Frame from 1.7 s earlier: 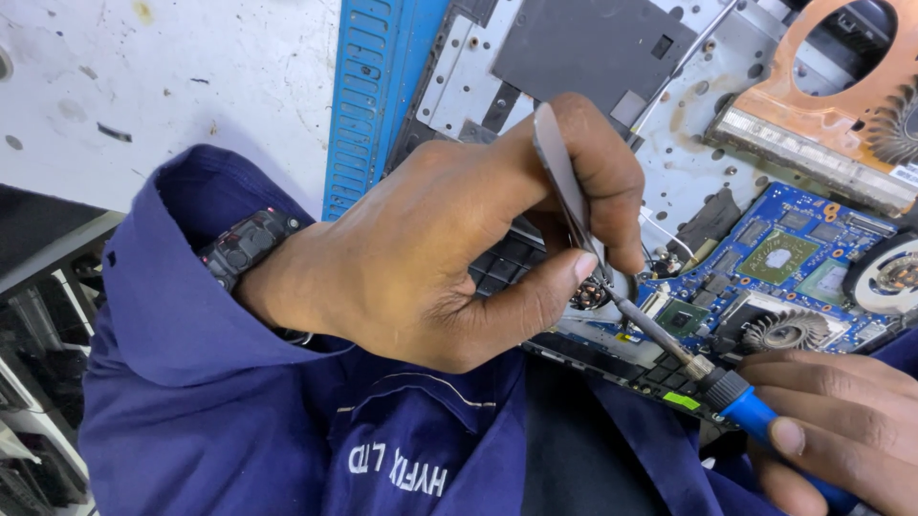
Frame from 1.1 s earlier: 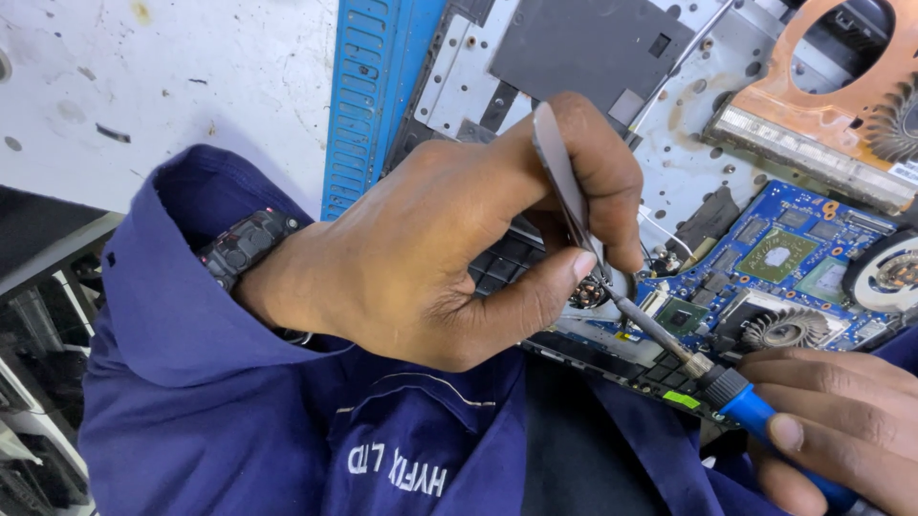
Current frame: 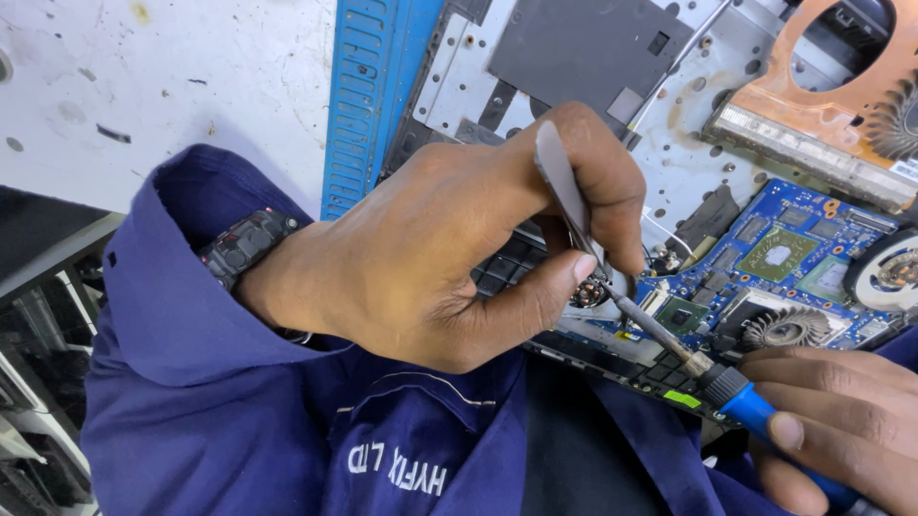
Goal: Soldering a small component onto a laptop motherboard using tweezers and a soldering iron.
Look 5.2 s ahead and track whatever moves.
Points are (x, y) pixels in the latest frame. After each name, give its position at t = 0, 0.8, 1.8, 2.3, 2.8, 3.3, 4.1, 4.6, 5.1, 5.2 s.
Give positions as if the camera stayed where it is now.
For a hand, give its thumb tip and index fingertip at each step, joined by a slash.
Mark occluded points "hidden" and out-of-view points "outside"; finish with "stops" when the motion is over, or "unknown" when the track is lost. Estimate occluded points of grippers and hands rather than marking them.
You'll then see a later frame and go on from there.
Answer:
metal tweezers: (574, 206) (576, 206) (577, 191) (574, 182) (573, 185) (573, 185) (573, 171) stops
left hand: (582, 253)/(616, 255) (583, 250)/(618, 255) (584, 247)/(620, 237) (584, 240)/(618, 224) (579, 242)/(617, 227) (583, 246)/(618, 227) (586, 235)/(626, 209) (578, 232)/(617, 205) stops
right hand: (776, 496)/(782, 420) (775, 489)/(783, 419) (781, 461)/(773, 407) (772, 478)/(772, 413) (778, 471)/(796, 405) (783, 468)/(803, 402) (786, 471)/(804, 405) (789, 464)/(795, 406) (778, 468)/(797, 404) (786, 461)/(794, 405)

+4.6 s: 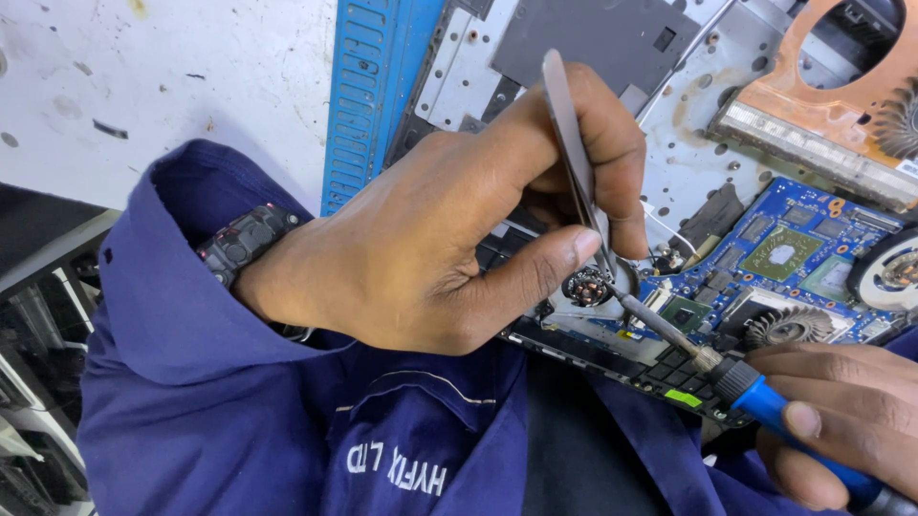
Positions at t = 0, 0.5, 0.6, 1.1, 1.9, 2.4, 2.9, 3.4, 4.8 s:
metal tweezers: (578, 166) (577, 167) (578, 167) (578, 168) (578, 167) (571, 149) (573, 167) (576, 175) (588, 167)
left hand: (583, 231)/(624, 204) (577, 231)/(619, 205) (579, 232)/(620, 204) (581, 233)/(618, 203) (582, 235)/(619, 202) (602, 239)/(612, 188) (589, 239)/(620, 191) (589, 246)/(624, 204) (594, 238)/(632, 197)
right hand: (791, 464)/(797, 406) (779, 468)/(798, 404) (787, 461)/(795, 405) (794, 454)/(793, 398) (809, 461)/(789, 398) (819, 448)/(789, 397) (808, 467)/(796, 400) (817, 423)/(770, 388) (806, 397)/(754, 387)

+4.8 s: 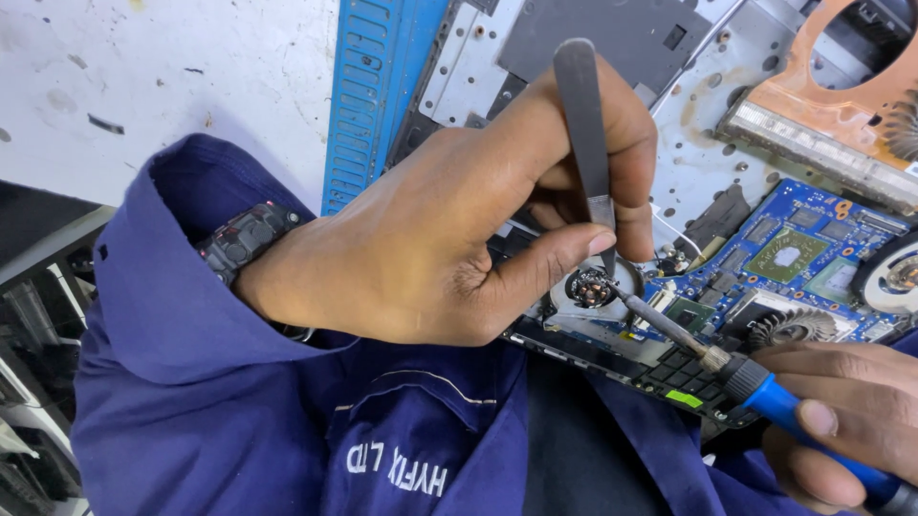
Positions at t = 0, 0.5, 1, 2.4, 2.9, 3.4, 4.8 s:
blue-handled soldering iron: (767, 397) (770, 397) (771, 396) hidden hidden (816, 416) (752, 412)

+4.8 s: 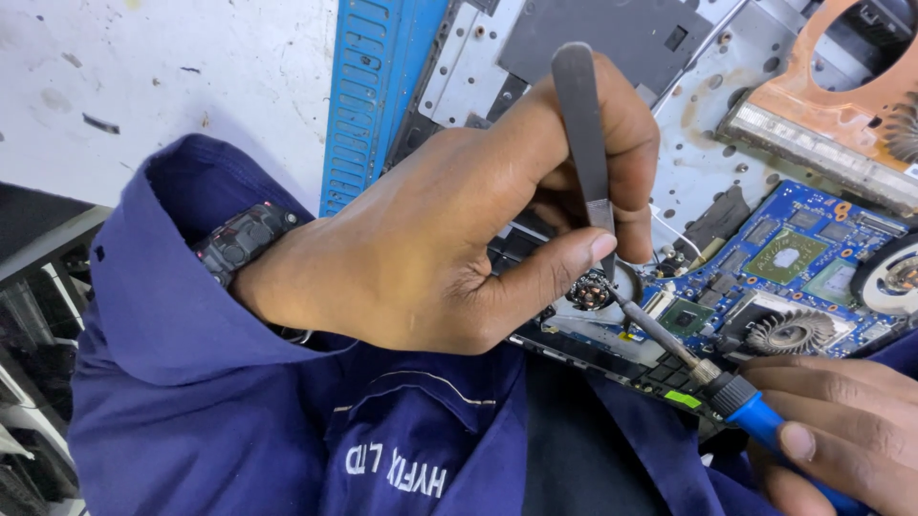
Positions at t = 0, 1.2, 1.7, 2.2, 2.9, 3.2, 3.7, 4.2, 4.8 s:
metal tweezers: (591, 165) (602, 150) (597, 134) (596, 143) (609, 164) (604, 150) (596, 136) stops
left hand: (597, 239)/(635, 197) (601, 234)/(643, 173) (602, 213)/(633, 160) (600, 225)/(631, 163) (612, 240)/(654, 192) (612, 231)/(644, 177) (603, 215)/(632, 167) (604, 216)/(633, 168) (603, 216)/(624, 164)
right hand: (773, 477)/(776, 424) (765, 470)/(783, 425) (761, 462)/(785, 426) (762, 462)/(780, 424) (761, 472)/(778, 428) (766, 469)/(782, 426) (760, 454)/(780, 421) stops

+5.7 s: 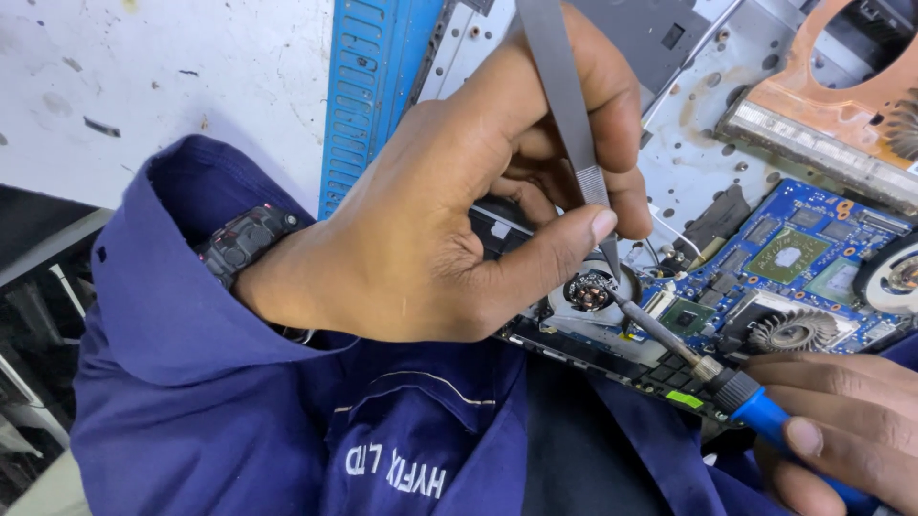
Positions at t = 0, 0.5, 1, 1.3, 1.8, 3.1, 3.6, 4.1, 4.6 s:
metal tweezers: (575, 132) (605, 221) (613, 293) (592, 287) (590, 286) (596, 288) stops
blue-handled soldering iron: (756, 410) (900, 331) (884, 301) outside (911, 346) (903, 350) (899, 350) (898, 350) (890, 346)
left hand: (609, 211)/(615, 158) (639, 279)/(655, 228) (631, 308)/(596, 265) (610, 304)/(574, 260) (605, 300)/(580, 260) (612, 303)/(582, 263) (620, 306)/(588, 267) (620, 304)/(587, 264) (612, 301)/(591, 269)
right hand: (792, 437)/(756, 404) outside/(888, 320) outside/(904, 255) outside outside outside outside/(917, 309) outside outside/(910, 301)

